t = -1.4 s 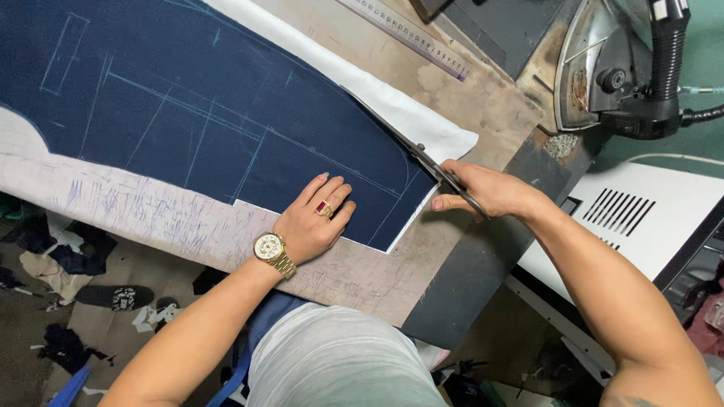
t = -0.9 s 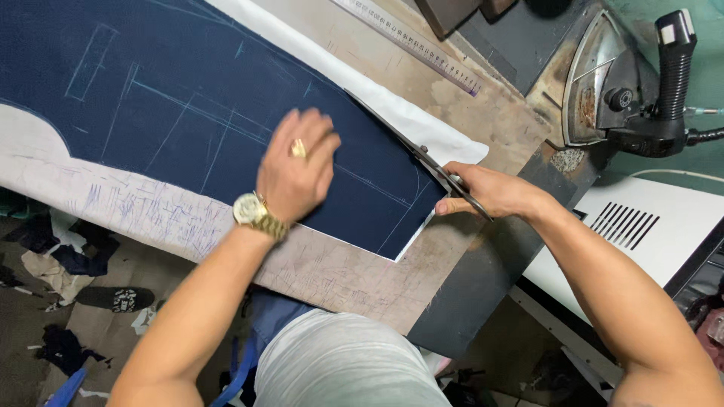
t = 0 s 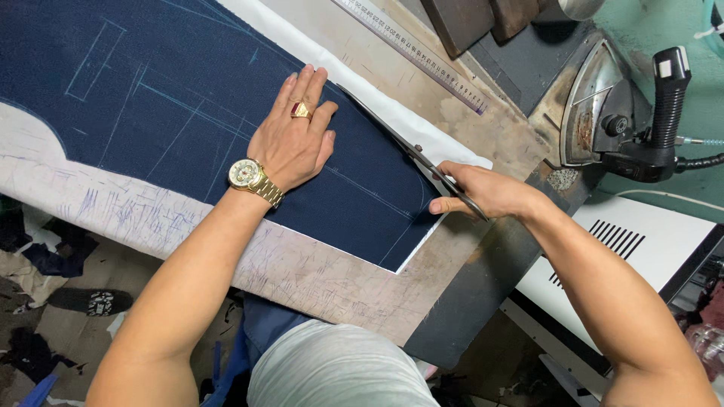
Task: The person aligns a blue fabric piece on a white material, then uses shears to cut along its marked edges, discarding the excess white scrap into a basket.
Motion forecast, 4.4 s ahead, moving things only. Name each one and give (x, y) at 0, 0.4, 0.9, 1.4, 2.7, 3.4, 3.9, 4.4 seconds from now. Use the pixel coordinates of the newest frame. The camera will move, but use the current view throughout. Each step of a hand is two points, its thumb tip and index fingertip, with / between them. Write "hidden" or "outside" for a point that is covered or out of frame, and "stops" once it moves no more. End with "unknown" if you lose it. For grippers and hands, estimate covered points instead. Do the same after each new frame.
large metal tailor's shears: (416, 155) (407, 141) (393, 128) (386, 122) (481, 113) (496, 208) stops
left hand: (329, 132)/(333, 108) (329, 128)/(329, 100) (290, 99)/(289, 71) (285, 98)/(281, 65) (267, 76)/(275, 61) (284, 88)/(286, 71) stops
right hand: (430, 209)/(437, 186) (420, 194)/(427, 170) (410, 185)/(424, 161) (398, 177)/(416, 153) (460, 157)/(489, 146) (465, 243)/(482, 244) (459, 221)/(469, 212) (462, 217)/(471, 209)

